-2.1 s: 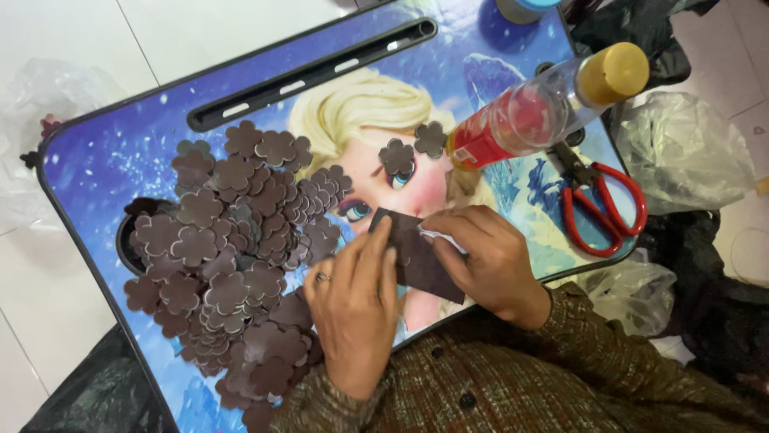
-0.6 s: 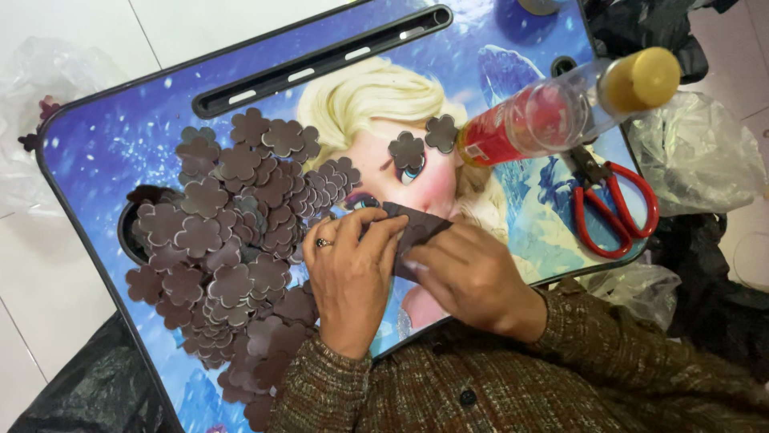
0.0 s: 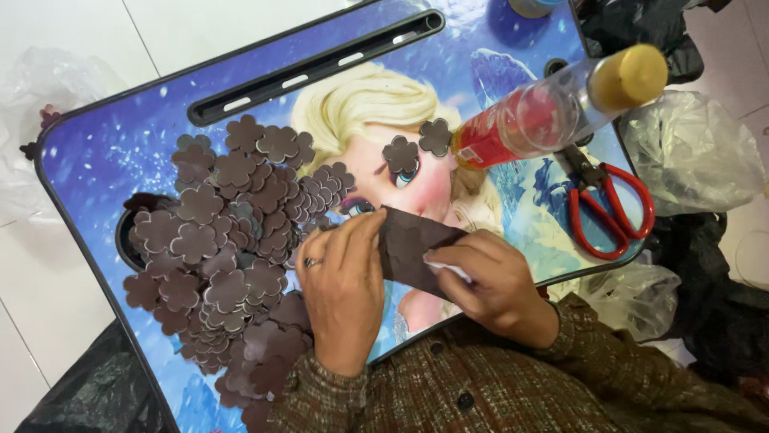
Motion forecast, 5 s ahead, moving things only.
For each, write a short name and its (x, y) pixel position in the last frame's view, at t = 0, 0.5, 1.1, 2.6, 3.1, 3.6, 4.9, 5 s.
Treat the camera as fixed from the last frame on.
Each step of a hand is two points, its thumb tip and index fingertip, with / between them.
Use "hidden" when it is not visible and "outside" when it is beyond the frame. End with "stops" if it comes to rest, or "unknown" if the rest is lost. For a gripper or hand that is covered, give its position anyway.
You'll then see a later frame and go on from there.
small white cloth: (449, 271) (472, 241) (438, 256) (413, 243) (415, 244) (418, 246) (442, 243) (445, 239)
brown flower cutout: (401, 233) (413, 232) (415, 249) (411, 253) (410, 261) (412, 259) (409, 248) (411, 251)
left hand: (376, 241)/(380, 213) (407, 259)/(405, 246) (422, 286)/(409, 252) (430, 293)/(421, 251) (430, 295)/(421, 253) (431, 293)/(420, 249) (398, 263)/(398, 234) (400, 269)/(397, 249)
right hand: (443, 266)/(436, 250) (462, 242)/(459, 228) (445, 261)/(437, 245) (433, 247)/(412, 232) (428, 248)/(409, 240) (435, 240)/(415, 230) (438, 244)/(435, 233) (441, 242)/(437, 229)

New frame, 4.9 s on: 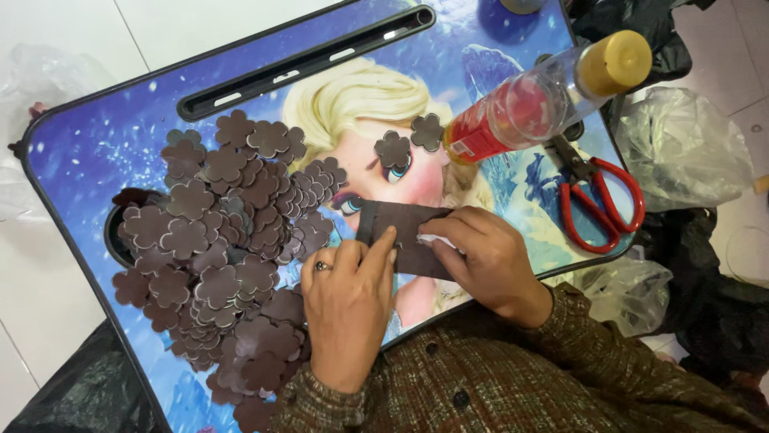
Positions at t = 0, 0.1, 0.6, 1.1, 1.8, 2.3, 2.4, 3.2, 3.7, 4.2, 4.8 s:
small white cloth: (435, 239) (438, 235) (413, 267) (436, 261) (429, 254) (422, 230) (409, 228) (459, 238) (455, 239) (452, 235) (589, 172)
brown flower cutout: (402, 244) (404, 247) (407, 237) (408, 241) (409, 240) (406, 237) (403, 236) (410, 238) (300, 342) hidden hidden
left hand: (391, 259)/(391, 231) (393, 265)/(390, 246) (397, 242)/(388, 227) (400, 243)/(393, 233) (399, 244)/(392, 233) (399, 244)/(394, 233) (397, 245)/(392, 233) (417, 250)/(400, 228) (303, 334)/(291, 311) (320, 177)/(296, 145) (271, 144)/(264, 131)
right hand: (431, 241)/(428, 230) (435, 239)/(430, 225) (426, 275)/(411, 260) (446, 268)/(435, 253) (436, 258)/(427, 245) (427, 236)/(422, 222) (421, 230)/(413, 218) (451, 237)/(445, 224) (447, 239)/(442, 225) (443, 236)/(438, 222) (604, 148)/(618, 123)

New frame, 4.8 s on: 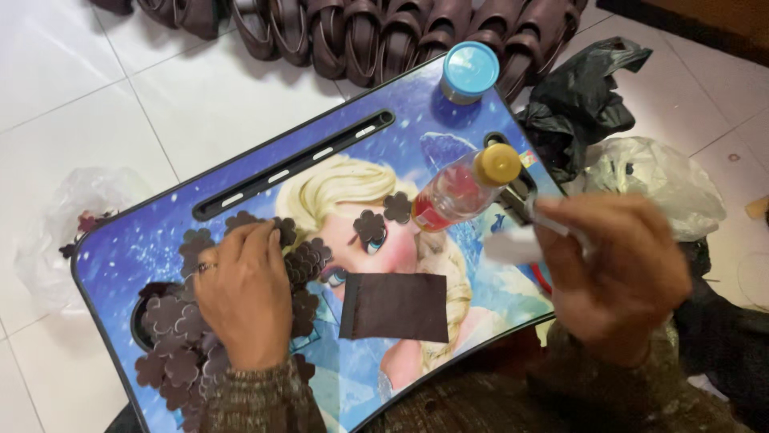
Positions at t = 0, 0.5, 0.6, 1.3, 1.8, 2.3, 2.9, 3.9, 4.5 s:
plastic bottle with red label and gold cap: (463, 189) (464, 195) (462, 194) (527, 187) (502, 161) stops
small white cloth: (523, 241) (505, 217) (515, 201) (638, 164) (587, 165) (380, 292) (386, 282) (379, 297) (414, 291)
brown flower cutout: (281, 231) (386, 295) (384, 301) (389, 300) (389, 300) (384, 308) (386, 302) (385, 304) (390, 297)
left hand: (272, 235)/(266, 225) (388, 315)/(384, 296) (393, 326)/(389, 305) (388, 344)/(378, 319) (391, 345)/(381, 317) (397, 344)/(389, 315) (405, 344)/(390, 312) (399, 355)/(393, 318) (410, 339)/(393, 308)
right hand: (533, 219)/(533, 202) (498, 195)/(506, 161) (479, 197)/(509, 153) (622, 162)/(626, 149) (601, 164)/(598, 139) (401, 310)/(377, 297) (402, 292)/(387, 279) (389, 298)/(379, 289) (412, 279)/(407, 269)

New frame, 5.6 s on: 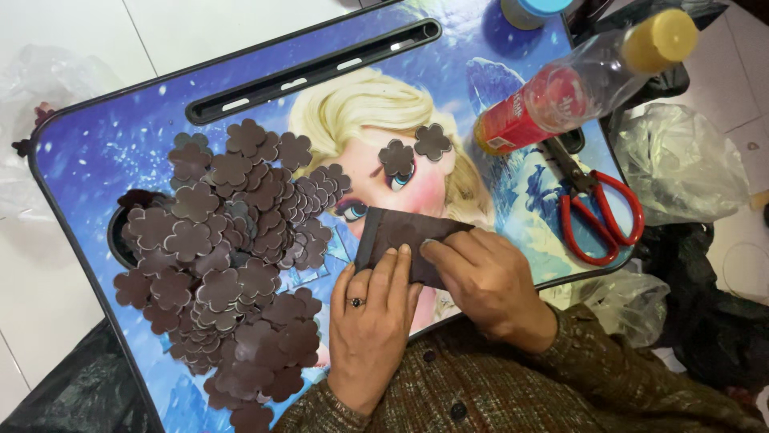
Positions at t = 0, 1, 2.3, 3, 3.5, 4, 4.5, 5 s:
small white cloth: (428, 247) (448, 236) (417, 256) (418, 264) (428, 253) (471, 246) (418, 247) (426, 242)
left hand: (417, 287)/(401, 246) (396, 277)/(389, 256) (398, 262)/(397, 236) (400, 263)/(397, 236) (400, 258)/(388, 229) (405, 275)/(411, 259) (425, 297)/(408, 264) (433, 300)/(412, 264)
right hand: (438, 263)/(428, 247) (438, 234)/(434, 214) (422, 259)/(422, 248) (428, 276)/(422, 260) (434, 267)/(430, 252) (460, 245)/(456, 235) (420, 253)/(417, 240) (428, 247)/(425, 235)

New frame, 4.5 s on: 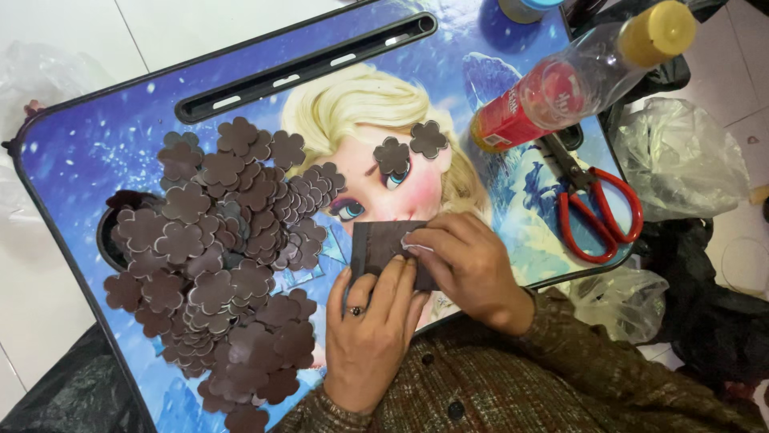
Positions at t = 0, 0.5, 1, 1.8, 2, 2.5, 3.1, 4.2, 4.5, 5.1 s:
plastic bottle with red label and gold cap: (573, 82) (573, 82) (573, 82) (573, 82) (573, 82) (573, 82) (573, 82) (569, 72) (574, 82) (599, 95)
small white cloth: (416, 245) (423, 240) (410, 229) (397, 244) (396, 255) (409, 215) (433, 250) (616, 96) (692, 74) (767, 92)
dark brown rectangular sheet: (396, 255) (403, 255) (401, 253) (397, 251) (395, 251) (406, 252) (409, 252) (414, 246) stops
brown flower cutout: (405, 253) (409, 252) (406, 249) (398, 257) (395, 262) (408, 247) (407, 248) (396, 232) (400, 233) (399, 244)
left hand: (423, 296)/(406, 262) (431, 299)/(409, 263) (431, 295)/(411, 259) (425, 296)/(410, 264) (422, 294)/(410, 266) (426, 293)/(413, 256) (426, 295)/(411, 257) (399, 251)/(386, 222) (400, 258)/(383, 224) (416, 270)/(374, 246)
right hand: (418, 251)/(415, 238) (426, 244)/(422, 233) (413, 238)/(408, 229) (405, 247)/(398, 241) (397, 257)/(393, 247) (415, 217)/(408, 210) (444, 261)/(435, 245) (643, 45)/(656, 5) (658, 38)/(707, 21) (718, 79)/(757, 61)

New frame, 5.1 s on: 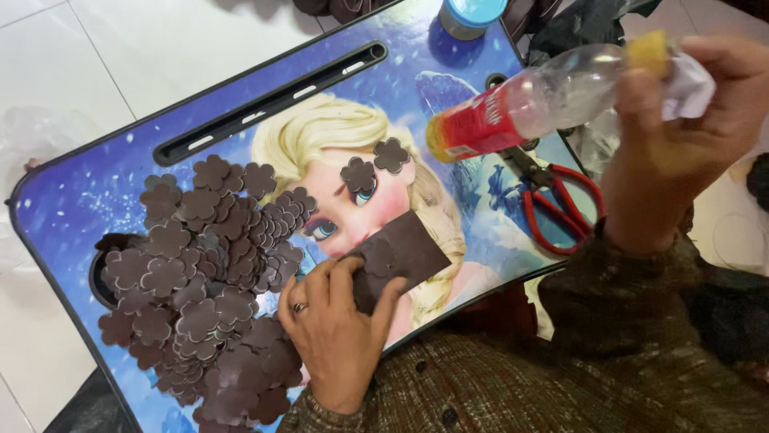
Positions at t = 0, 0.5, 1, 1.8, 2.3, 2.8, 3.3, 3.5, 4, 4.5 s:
plastic bottle with red label and gold cap: (541, 102) (516, 106) stops
small white cloth: (687, 84) (601, 142) (399, 276) (403, 256) (395, 254) (398, 292) (458, 242) (455, 236) (456, 224) (458, 238)
brown flower cutout: (380, 259) (383, 257) (385, 256) (387, 255) (383, 249) (387, 254) (315, 307) (214, 400) (248, 430) (248, 430)
left hand: (398, 281)/(355, 263) (379, 280)/(367, 257) (382, 278)/(373, 258) (379, 276)/(371, 255) (377, 276)/(365, 244) (378, 274)/(370, 247) (301, 329)/(293, 317) (219, 382)/(195, 373) (346, 417)/(351, 377) (313, 424)/(302, 403)
right hand: (642, 77)/(674, 57) (582, 140)/(585, 120) (415, 289)/(398, 264) (417, 268)/(400, 248) (410, 268)/(392, 245) (413, 309)/(394, 286) (452, 237)/(444, 229) (447, 230)/(441, 221) (449, 220)/(441, 212) (447, 236)/(438, 226)

